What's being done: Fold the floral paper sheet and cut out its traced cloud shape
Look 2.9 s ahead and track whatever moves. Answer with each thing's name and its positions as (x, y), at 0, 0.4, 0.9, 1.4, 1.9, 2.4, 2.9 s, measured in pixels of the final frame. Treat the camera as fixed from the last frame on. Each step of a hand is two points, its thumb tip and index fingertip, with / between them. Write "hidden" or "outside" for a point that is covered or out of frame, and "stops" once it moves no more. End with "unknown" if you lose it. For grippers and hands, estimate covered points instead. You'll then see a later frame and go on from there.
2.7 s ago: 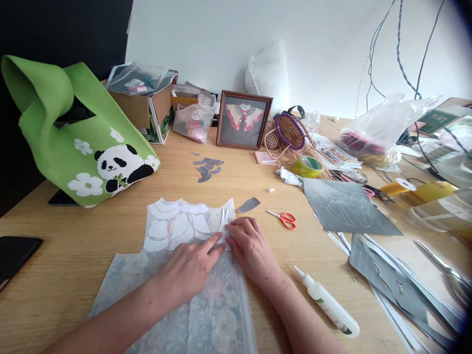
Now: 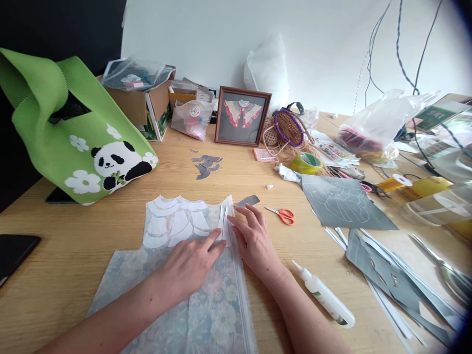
right hand: (241, 228)/(227, 218) (232, 231)/(225, 222) (230, 226)/(227, 213) (225, 226)/(223, 212) (222, 226)/(220, 212) (228, 224)/(225, 209) (227, 229)/(221, 221)

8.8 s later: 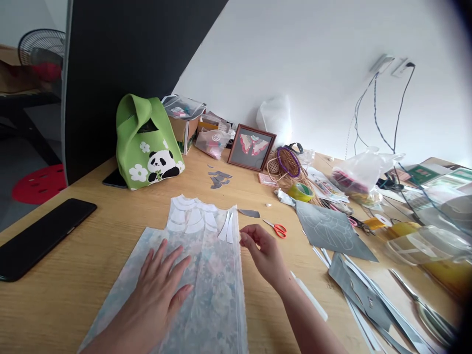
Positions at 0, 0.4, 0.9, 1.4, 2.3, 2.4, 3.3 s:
left hand: (187, 286)/(191, 262) (185, 282)/(187, 250) (187, 293)/(189, 257) stops
right hand: (242, 234)/(241, 238) (242, 232)/(240, 227) (228, 239)/(228, 230) (228, 239)/(226, 229) (235, 244)/(219, 234) (234, 244)/(219, 235) (221, 231)/(233, 233)

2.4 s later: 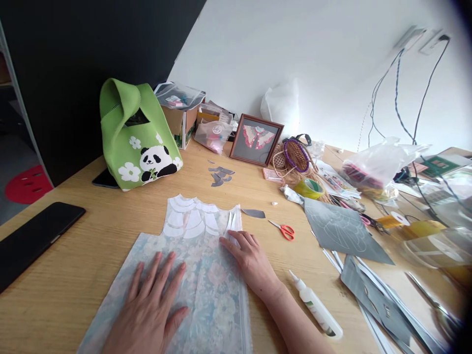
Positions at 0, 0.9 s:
right hand: (237, 249)/(221, 239) (223, 235)/(235, 237)

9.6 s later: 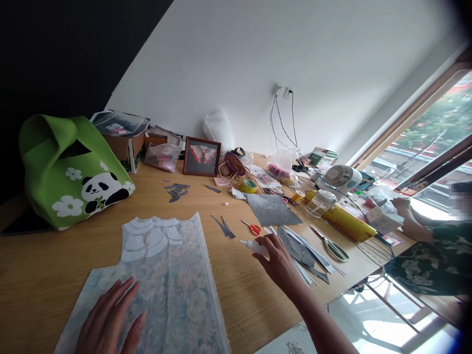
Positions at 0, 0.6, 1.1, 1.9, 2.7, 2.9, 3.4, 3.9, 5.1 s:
floral sheet with white traced shapes: (155, 287) (155, 287) (155, 287) (155, 287) (154, 293) (155, 295) (140, 301) (160, 275) (149, 281)
small red-handled scissors: (252, 228) (252, 228) (253, 227) (251, 226) (242, 276) (241, 272) (243, 263) (243, 263) (201, 236)
left hand: (140, 318)/(139, 286) (133, 334)/(136, 299) (112, 340)/(117, 302) (109, 315)/(134, 283) (184, 352)/(211, 305) (184, 350)/(208, 298) (177, 321)/(186, 275) (200, 242)/(188, 225) (84, 271)/(89, 253)
right hand: (256, 253)/(255, 245) (259, 243)/(259, 241) (250, 227)/(254, 227) (250, 227)/(245, 222) (244, 282)/(237, 265) (244, 278)/(235, 262) (246, 270)/(236, 253) (246, 268)/(236, 253) (202, 245)/(195, 237)

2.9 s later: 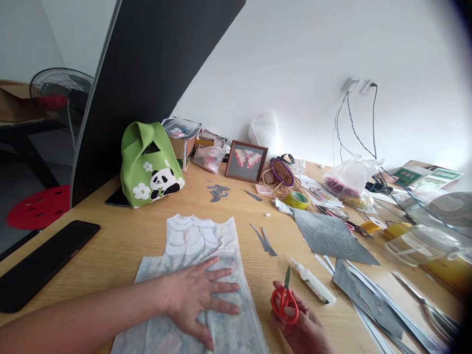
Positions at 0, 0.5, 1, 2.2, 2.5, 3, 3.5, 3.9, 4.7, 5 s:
floral sheet with white traced shapes: (195, 287) (181, 286) (197, 269) (189, 271) (187, 272) (195, 264) (193, 267) (196, 265) (181, 264) (183, 261)
small red-handled scissors: (285, 300) (289, 290) (290, 291) (240, 243) (235, 245) (226, 278) (255, 269) (271, 279) (229, 280) (226, 281)
left hand: outside/(245, 313) (210, 322)/(222, 279) (238, 248)/(227, 228) (146, 244)/(150, 231) (197, 239)/(203, 234) (204, 222)/(208, 216) (212, 217)/(220, 215) (233, 225)/(235, 227) (212, 237)/(222, 239) (209, 230)/(217, 233)
right hand: (289, 309)/(277, 284) (293, 300)/(280, 275) (294, 299)/(280, 274) (241, 253)/(234, 243) (233, 252)/(228, 240) (226, 285)/(220, 271) (250, 272)/(248, 258) (267, 282)/(262, 268) (232, 288)/(224, 271) (231, 286)/(220, 272)

